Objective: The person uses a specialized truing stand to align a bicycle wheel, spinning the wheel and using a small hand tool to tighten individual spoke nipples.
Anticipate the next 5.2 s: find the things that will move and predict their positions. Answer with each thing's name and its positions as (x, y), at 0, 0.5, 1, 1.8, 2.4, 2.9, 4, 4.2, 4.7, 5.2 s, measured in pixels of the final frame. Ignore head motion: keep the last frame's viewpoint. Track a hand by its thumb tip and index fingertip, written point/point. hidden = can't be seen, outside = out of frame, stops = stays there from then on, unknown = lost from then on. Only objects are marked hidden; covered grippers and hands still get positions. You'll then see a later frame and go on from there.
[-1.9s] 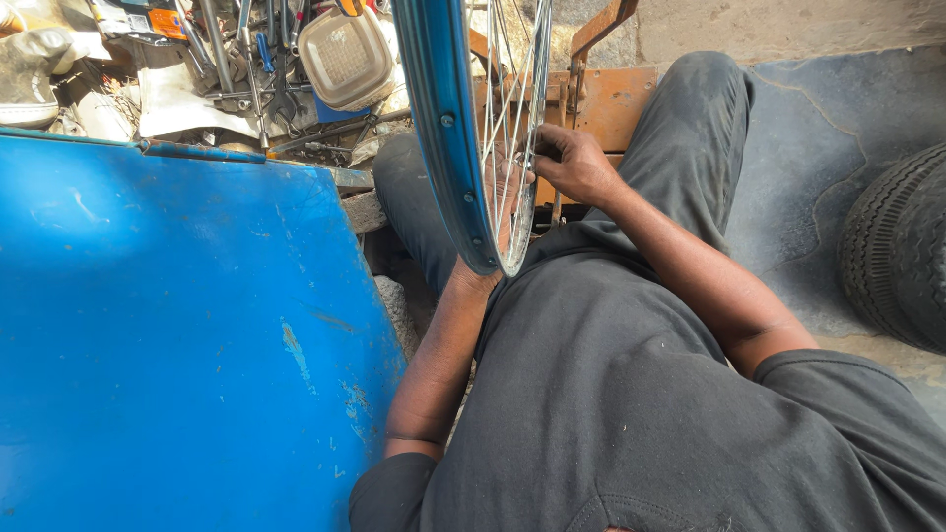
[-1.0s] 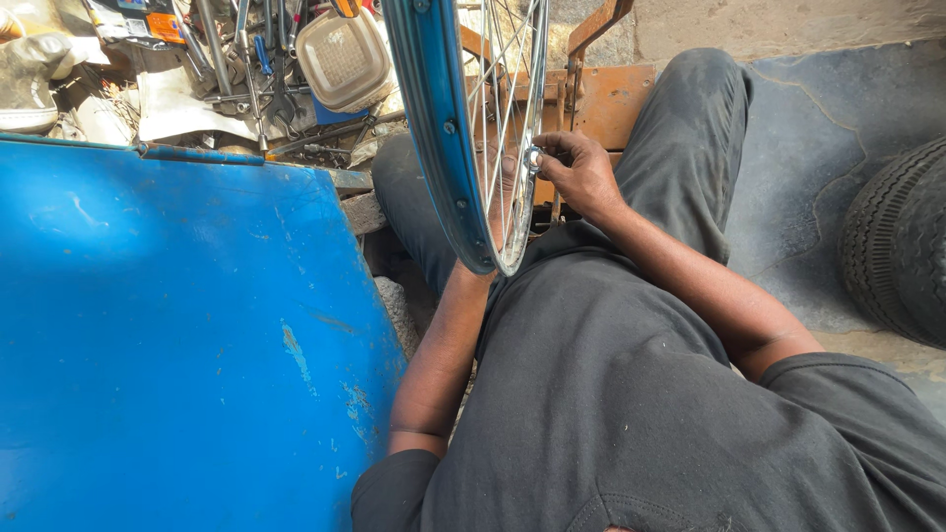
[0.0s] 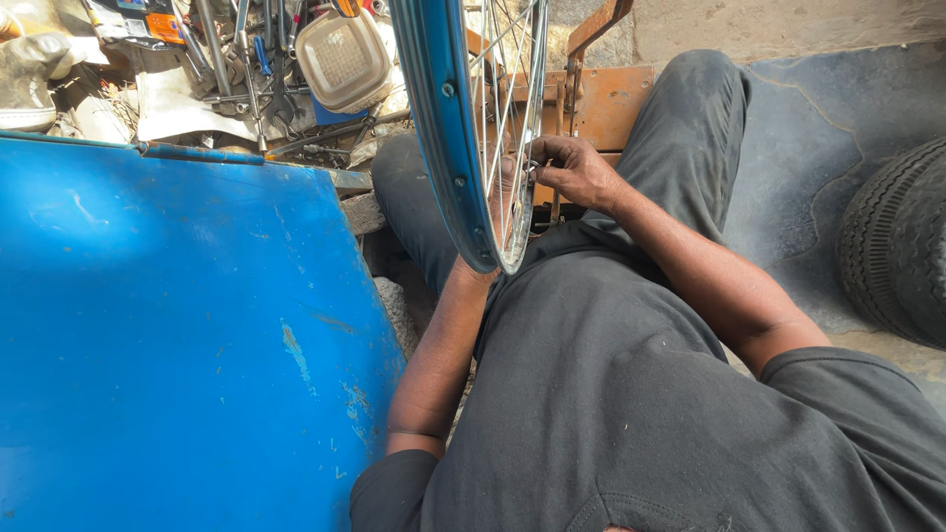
small round metal spoke wrench: (529, 167) (537, 159) (532, 148) (533, 155) (538, 143) (538, 149) (525, 174) (524, 175) (541, 154) (527, 176)
left hand: (503, 166)/(504, 148) (505, 165)/(508, 149) (503, 165)/(519, 176) (506, 165)/(517, 154) (509, 170)/(521, 169) (514, 200)/(496, 153) (483, 174)/(503, 141) (487, 173)/(502, 142) (487, 185)/(510, 157) (486, 182)/(500, 158)
right hand: (523, 171)/(517, 164) (537, 152)/(536, 143) (530, 148)/(532, 129) (517, 160)/(525, 132) (532, 142)/(528, 126) (537, 145)/(537, 132) (521, 184)/(508, 164) (515, 177)/(518, 158) (542, 153)/(542, 138) (525, 180)/(523, 165)

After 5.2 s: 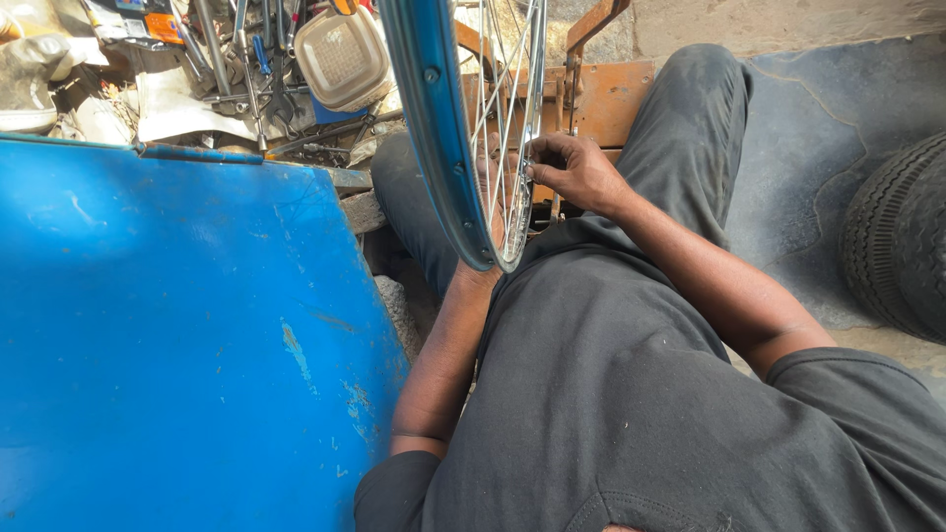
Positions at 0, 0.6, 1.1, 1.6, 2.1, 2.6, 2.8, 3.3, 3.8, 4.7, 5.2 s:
small round metal spoke wrench: (528, 167) (529, 166) (528, 167) (526, 170) (536, 142) (518, 164) (516, 167) (519, 168) (532, 138) (520, 160) (528, 142)
left hand: (487, 173)/(501, 148) (509, 186)/(515, 175) (499, 178)/(507, 159) (513, 182)/(514, 165) (484, 165)/(490, 138) (493, 188)/(490, 160) (496, 195)/(497, 177) (494, 191)/(502, 181) (505, 200)/(499, 169) (505, 206)/(506, 188) (498, 210)/(503, 185)
right hand: (526, 171)/(524, 155) (526, 170)/(525, 153) (522, 176)/(523, 151) (523, 177)/(505, 161) (536, 133)/(536, 122) (513, 163)/(519, 150) (509, 182)/(506, 164) (511, 172)/(496, 146) (529, 131)/(526, 116) (513, 162)/(501, 137) (524, 146)/(529, 142)

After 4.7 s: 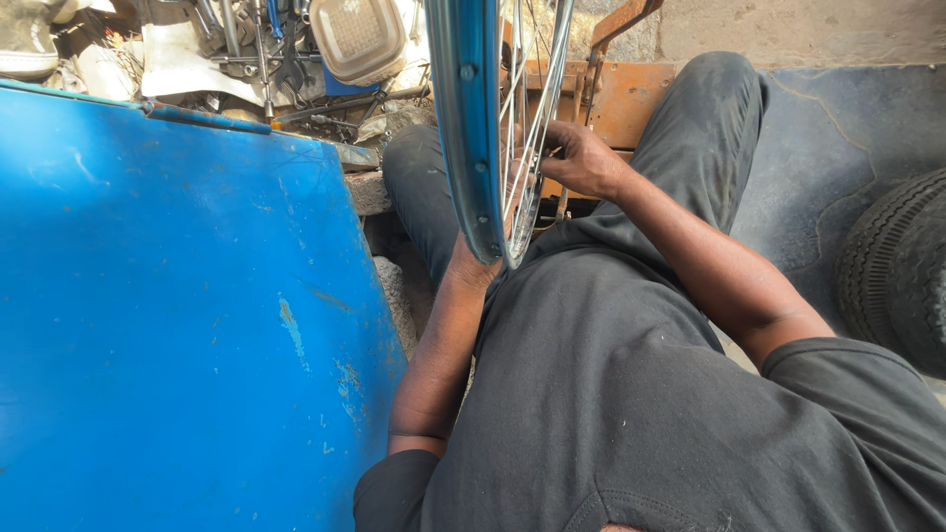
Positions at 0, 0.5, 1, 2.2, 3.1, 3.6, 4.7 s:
small round metal spoke wrench: (538, 163) (548, 145) (544, 157) (541, 160) (545, 151) (545, 150) (551, 157)
left hand: (518, 207)/(520, 189) (511, 210)/(518, 185) (524, 183)/(531, 167) (518, 199)/(522, 177) (519, 173)/(521, 154) (525, 192)/(528, 161) (514, 181)/(524, 156)
right hand: (531, 163)/(522, 137) (544, 149)/(548, 145) (545, 155)/(542, 142) (540, 162)/(540, 149) (532, 154)/(551, 139) (537, 156)/(552, 141) (539, 158)/(553, 140)

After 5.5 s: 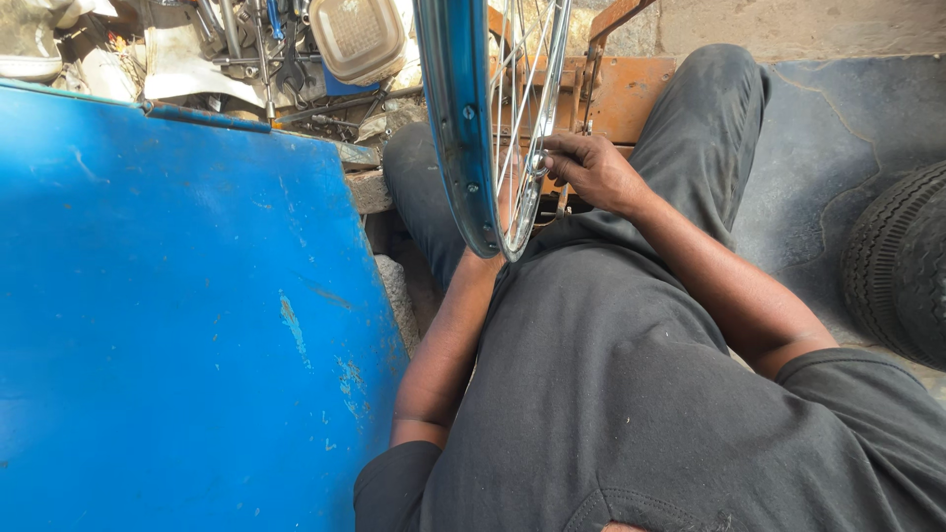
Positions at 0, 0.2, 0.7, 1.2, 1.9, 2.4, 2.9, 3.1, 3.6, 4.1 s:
right hand: (540, 158)/(529, 143) (538, 162)/(528, 148) (535, 167)/(532, 157) (534, 161)/(537, 149) (533, 165)/(546, 160) (534, 167)/(545, 165) (536, 164)/(545, 164) (535, 167)/(544, 167) (528, 168)/(540, 165) (528, 162)/(539, 161)

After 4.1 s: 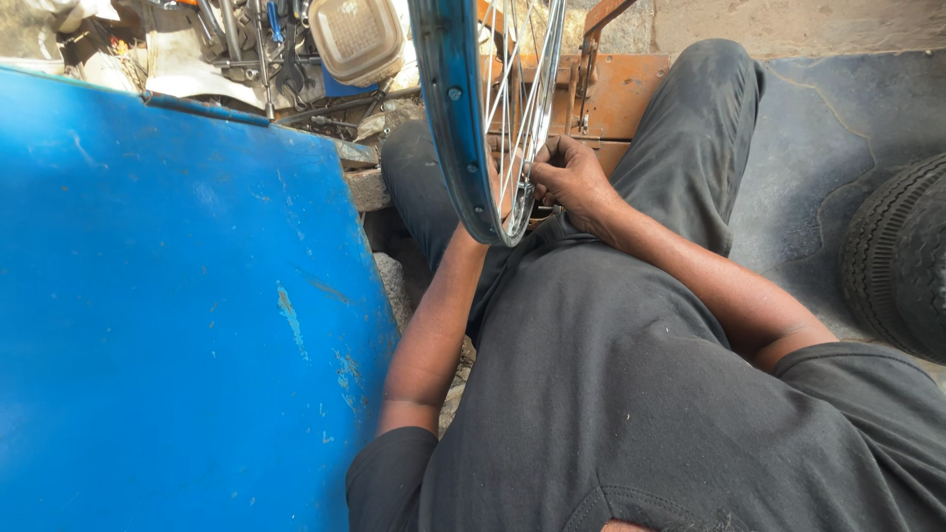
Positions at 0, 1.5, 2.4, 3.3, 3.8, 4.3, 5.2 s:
small round metal spoke wrench: (526, 174) (532, 171) (534, 174) (546, 163) (528, 164) (533, 163) (538, 161)
right hand: (526, 161)/(537, 161) (537, 168)/(534, 157) (535, 181)/(531, 156) (546, 153)/(550, 146) (530, 166)/(529, 161) (533, 162)/(525, 154) (534, 166)/(540, 150)

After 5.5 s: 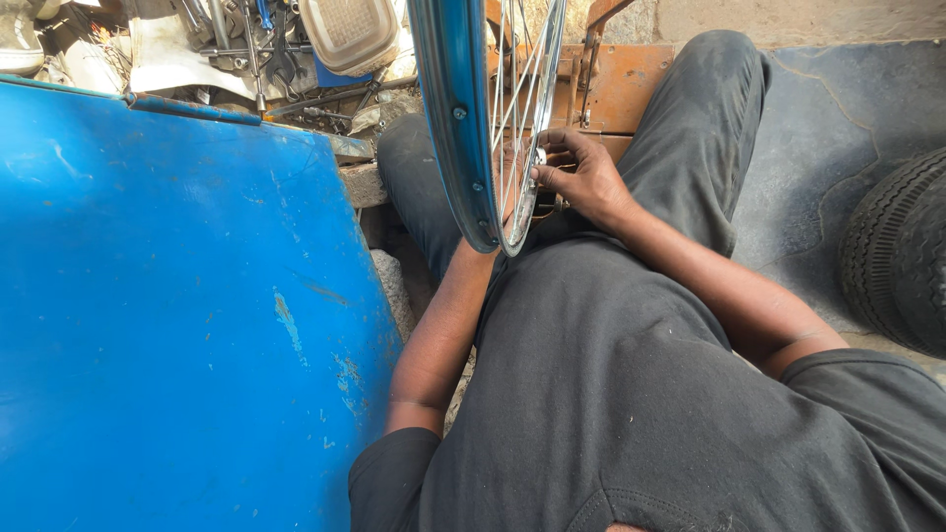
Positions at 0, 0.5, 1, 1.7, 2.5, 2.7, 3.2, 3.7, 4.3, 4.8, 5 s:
small round metal spoke wrench: (538, 158) (536, 154) (544, 144) (533, 155) (531, 159) (534, 155) (556, 145) (538, 161) (533, 165) stops
left hand: (513, 148)/(526, 146) (505, 146)/(528, 156) (511, 148)/(534, 156) (513, 148)/(532, 148) (516, 155)/(534, 158) (513, 160)/(532, 156) (510, 177)/(527, 157) (513, 159)/(531, 161) (510, 161)/(526, 152) stops
right hand: (528, 170)/(533, 140) (533, 164)/(530, 144) (546, 138)/(546, 127) (526, 158)/(519, 141) (525, 158)/(518, 151) (534, 156)/(526, 139) (561, 135)/(564, 118) (538, 164)/(535, 156) (527, 160)/(518, 146) (532, 168)/(519, 163) (534, 165)/(529, 151)

